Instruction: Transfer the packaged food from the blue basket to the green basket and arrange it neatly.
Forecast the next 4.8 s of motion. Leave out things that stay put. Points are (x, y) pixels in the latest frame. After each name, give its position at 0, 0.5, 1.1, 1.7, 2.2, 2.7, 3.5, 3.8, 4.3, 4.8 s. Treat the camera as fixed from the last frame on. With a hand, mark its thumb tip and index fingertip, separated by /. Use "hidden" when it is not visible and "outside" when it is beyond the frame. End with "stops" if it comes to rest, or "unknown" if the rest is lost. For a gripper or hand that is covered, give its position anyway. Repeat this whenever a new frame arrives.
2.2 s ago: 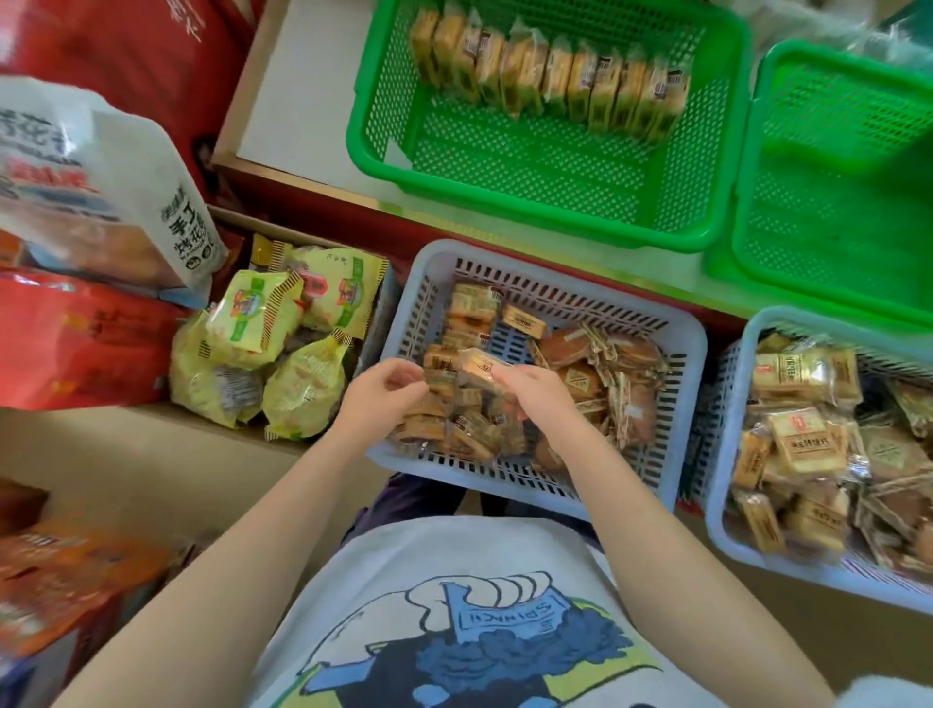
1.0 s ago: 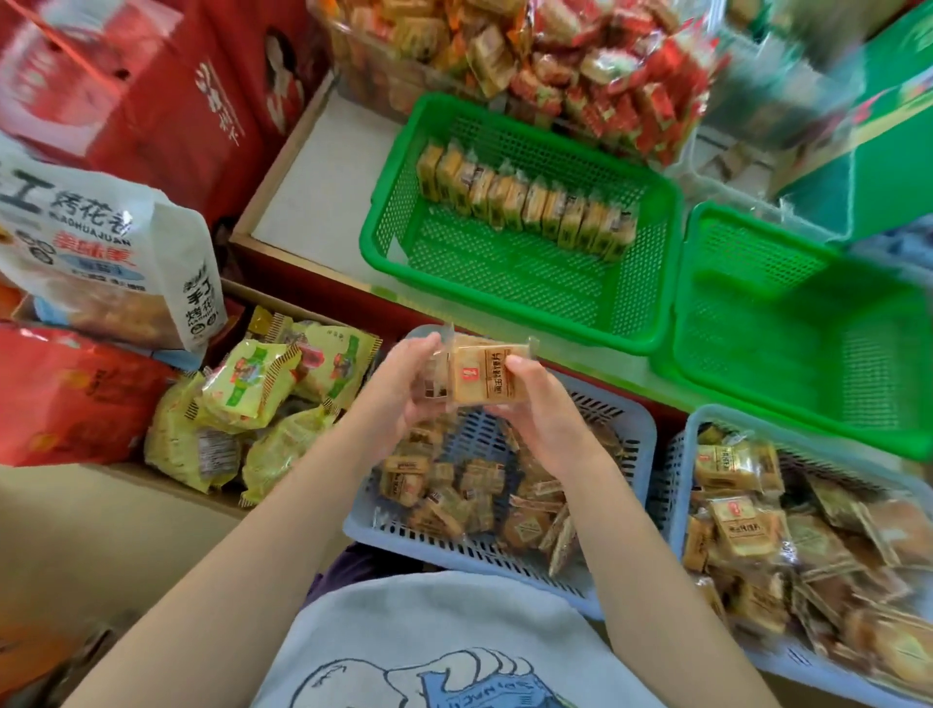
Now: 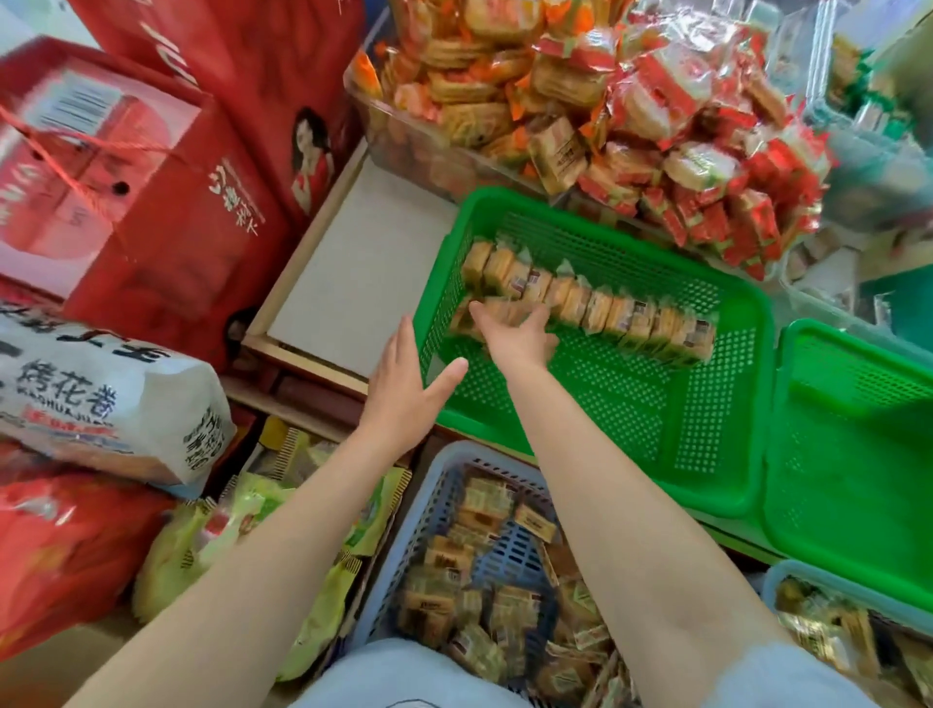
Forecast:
pair of wrapped biscuit packets: hidden hidden hidden hidden (475, 632) (547, 579) (514, 395) (554, 341) (539, 331) (538, 322)
left hand: (461, 359)/(403, 312) (459, 357)/(402, 310) (454, 357)/(402, 315) (446, 572)/(443, 573) (433, 622)/(436, 589) (463, 560)/(468, 555) (494, 405)/(447, 342) (496, 421)/(416, 326) stops
right hand: (474, 300)/(526, 307) (471, 302)/(510, 327) (500, 310)/(520, 328) (490, 539)/(483, 560) (463, 682)/(496, 625) (563, 604)/(555, 585) (529, 400)/(536, 395) (549, 327)/(610, 341) (529, 324)/(571, 330) (528, 321)/(556, 330)

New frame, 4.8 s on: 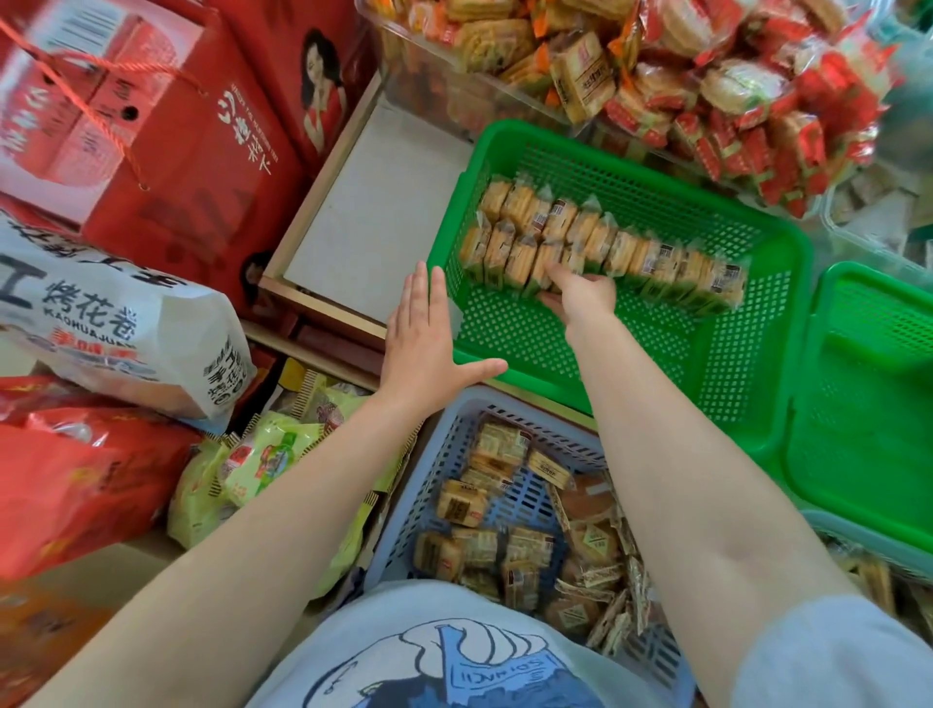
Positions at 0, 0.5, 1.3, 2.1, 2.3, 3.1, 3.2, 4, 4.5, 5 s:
pair of wrapped biscuit packets: (522, 585) (522, 585) (515, 591) (581, 472) (596, 436) (595, 283) (597, 284) (598, 279) (590, 281) (590, 281)
left hand: (508, 361)/(429, 264) (493, 399)/(456, 338) (461, 584)/(445, 557) (614, 470)/(614, 448) (631, 451)/(628, 412) (526, 369)/(499, 359) (525, 369)/(497, 360) (552, 281)/(549, 283) (557, 359)/(557, 343) (471, 540)/(472, 538)
right hand: (546, 264)/(575, 276) (608, 351)/(583, 344) (532, 595)/(525, 558) (612, 451)/(614, 431) (630, 416)/(606, 405) (571, 266)/(642, 273) (577, 268)/(647, 277) (597, 284)/(616, 296) (640, 332)/(637, 334) (524, 565)/(531, 531)

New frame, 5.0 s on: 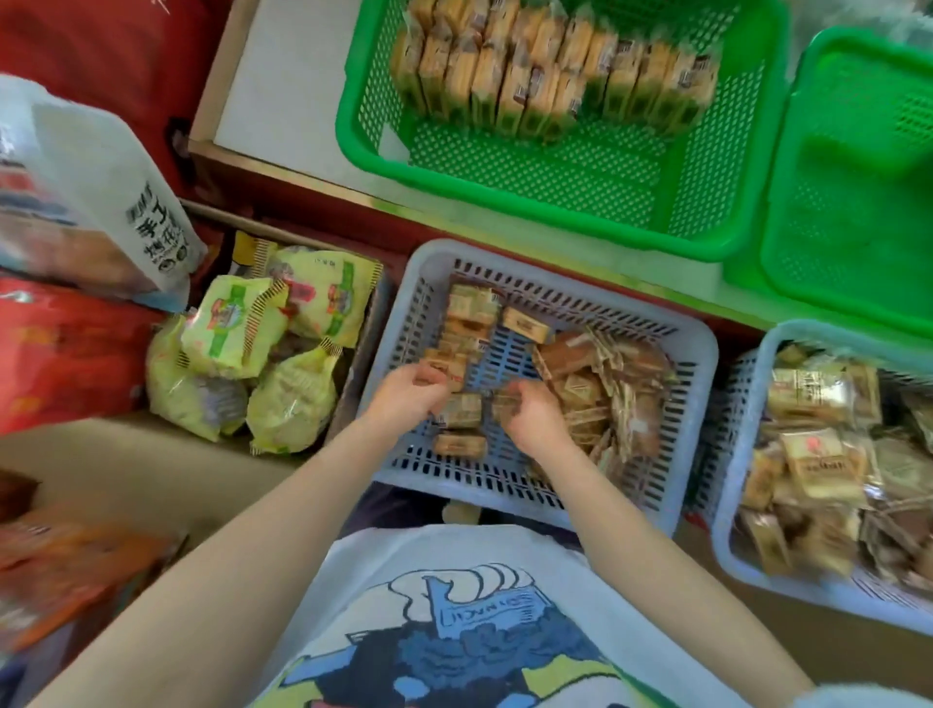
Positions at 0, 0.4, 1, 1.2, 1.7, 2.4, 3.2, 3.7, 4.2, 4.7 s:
pair of wrapped biscuit packets: (506, 404) (497, 406) (455, 426) (458, 438) (475, 407) (561, 240) (545, 139) (603, 105) (607, 102) (603, 111)
left hand: (447, 388)/(448, 387) (446, 410)/(441, 407) (437, 395)/(431, 416) (454, 417)/(453, 428) (456, 405)/(447, 386) (510, 235)/(514, 206) (537, 99)/(518, 104) (511, 182)/(481, 204) (509, 185)/(477, 206) (472, 181)/(467, 163)
right hand: (506, 415)/(514, 387) (516, 419)/(511, 376) (454, 420)/(468, 413) (451, 436)/(459, 422) (466, 421)/(472, 404) (612, 236)/(583, 256) (554, 124)/(537, 134) (581, 85)/(624, 102) (582, 83)/(641, 105) (602, 87)/(615, 109)

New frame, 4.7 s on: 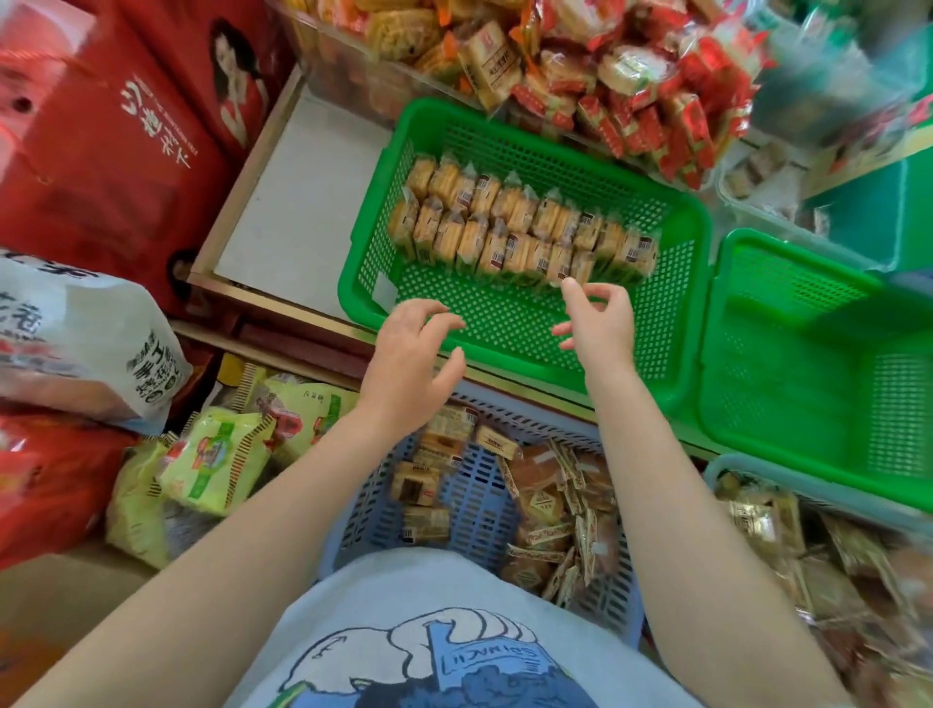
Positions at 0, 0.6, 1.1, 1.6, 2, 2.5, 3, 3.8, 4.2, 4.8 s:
pair of wrapped biscuit packets: (420, 504) (421, 517) (409, 526) (407, 486) (436, 481) (594, 353) (612, 276) (602, 283) stops
left hand: (459, 346)/(454, 326) (389, 526)/(374, 477) (385, 544)/(362, 485) (392, 532)/(364, 485) (418, 498)/(392, 460) (568, 335)/(535, 310) (507, 362)/(489, 340) (499, 367)/(487, 330) (405, 478)/(400, 444) (420, 473)/(413, 450)
right hand: (568, 278)/(578, 288) (432, 521)/(465, 501) (411, 529)/(423, 527) (394, 498)/(430, 485) (428, 487)/(448, 460) (626, 361)/(614, 351) (594, 274)/(653, 268) (586, 306)/(626, 280) (506, 421)/(503, 429) (496, 440)/(515, 428)

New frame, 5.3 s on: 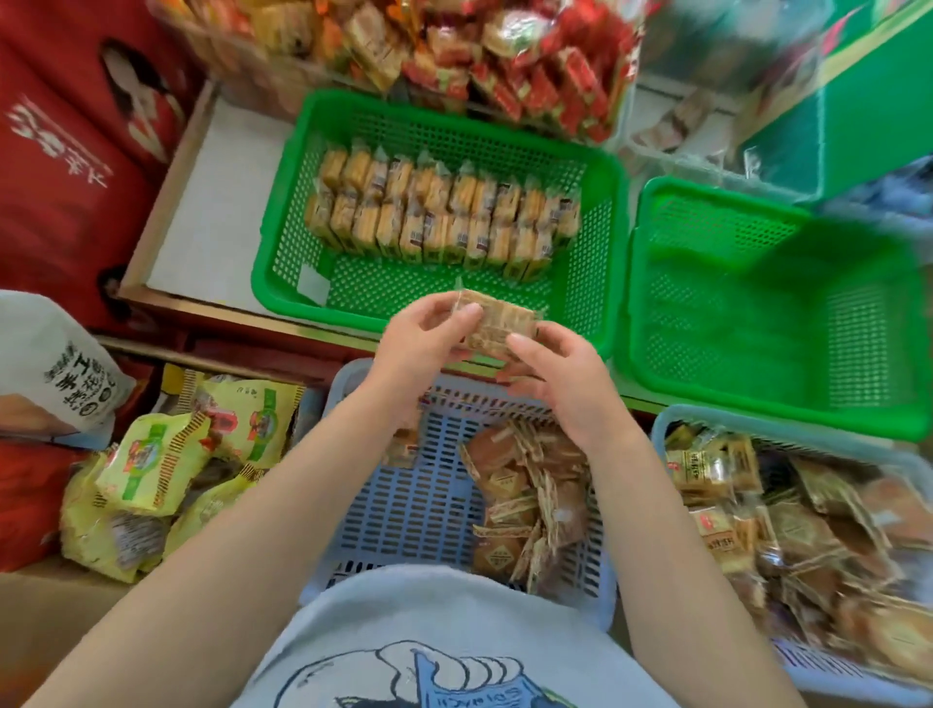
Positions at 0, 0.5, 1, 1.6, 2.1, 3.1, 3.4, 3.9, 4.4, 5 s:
wrapped biscuit packet: (496, 324) (563, 239) (563, 257) stops
pair of wrapped biscuit packets: (407, 431) (407, 431) (407, 431) (397, 411) (399, 423) (342, 254) (335, 271) (331, 255) (333, 242) (336, 239)
left hand: (475, 306)/(474, 303) (435, 321)/(425, 314) (413, 330)/(406, 291) (338, 487)/(329, 438) (341, 488)/(337, 448) (295, 293)/(263, 248) stops
right hand: (510, 337)/(505, 330) (553, 235)/(575, 243) (535, 275)/(537, 275) (392, 400)/(425, 409) (395, 412)/(402, 428) (327, 235)/(394, 231) (321, 247)/(373, 255) (298, 263)/(318, 266) (302, 236)/(329, 267) (301, 230)/(347, 260)

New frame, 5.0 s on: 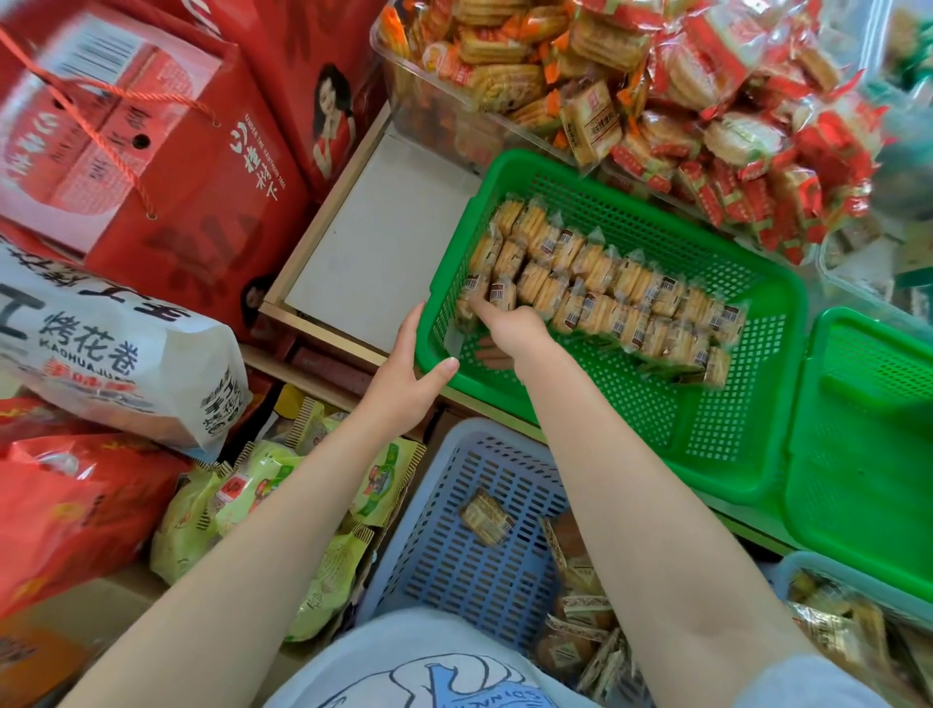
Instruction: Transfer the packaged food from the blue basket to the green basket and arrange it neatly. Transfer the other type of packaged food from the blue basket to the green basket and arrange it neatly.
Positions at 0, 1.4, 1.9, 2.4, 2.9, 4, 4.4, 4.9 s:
wrapped biscuit packet: (485, 517) (483, 524) (538, 456) (529, 331) (513, 312) (513, 322) stops
left hand: (457, 358)/(425, 303) (440, 576)/(432, 523) (505, 443)/(505, 425) (478, 360)/(437, 279) (485, 362)/(434, 272) (601, 610)/(596, 597) (798, 696)/(786, 681) outside/(773, 656)
right hand: (466, 290)/(492, 321) (476, 533)/(494, 542) (550, 476)/(540, 456) (516, 327)/(530, 346) (506, 305)/(520, 317) (706, 652)/(686, 647) outside outside/(856, 681)

